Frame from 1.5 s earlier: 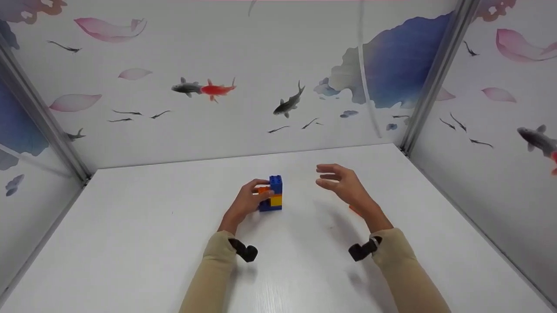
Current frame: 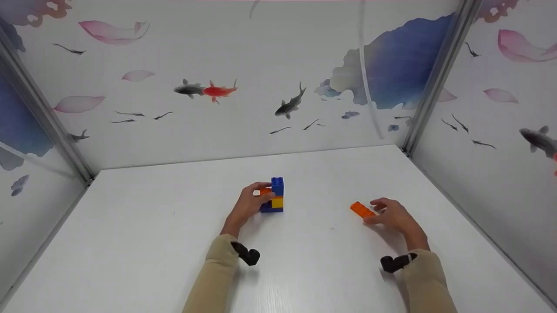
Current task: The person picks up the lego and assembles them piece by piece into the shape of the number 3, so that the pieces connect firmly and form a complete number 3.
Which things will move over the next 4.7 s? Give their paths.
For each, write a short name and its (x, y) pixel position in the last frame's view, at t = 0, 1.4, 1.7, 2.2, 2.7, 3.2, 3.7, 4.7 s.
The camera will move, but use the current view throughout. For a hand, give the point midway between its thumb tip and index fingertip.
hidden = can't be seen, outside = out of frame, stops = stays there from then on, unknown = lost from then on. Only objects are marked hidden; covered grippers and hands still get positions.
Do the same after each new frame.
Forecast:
flat orange lego plate: (362, 210) (355, 197) (344, 188) (329, 174) (303, 165) (284, 170) (274, 177) (271, 180)
right hand: (370, 213) (362, 200) (354, 192) (339, 177) (313, 168) (294, 172) (286, 177) (282, 181)

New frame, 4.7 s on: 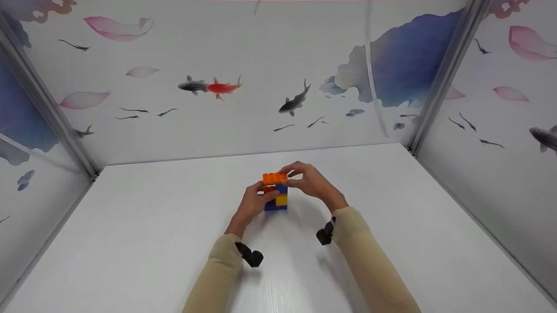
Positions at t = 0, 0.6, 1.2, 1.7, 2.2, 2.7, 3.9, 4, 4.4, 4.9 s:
blue, yellow and orange lego stack: (279, 195) (279, 195) (279, 195) (279, 195) (279, 195) (280, 196) (284, 198) (286, 199) (287, 202) (284, 206)
left hand: (280, 187) (280, 187) (276, 189) (274, 189) (273, 191) (272, 191) (275, 198) (277, 201) (279, 208) (277, 210)
right hand: (286, 179) (285, 177) (286, 177) (286, 177) (286, 176) (288, 175) (294, 184) (296, 185) (296, 188) (293, 192)

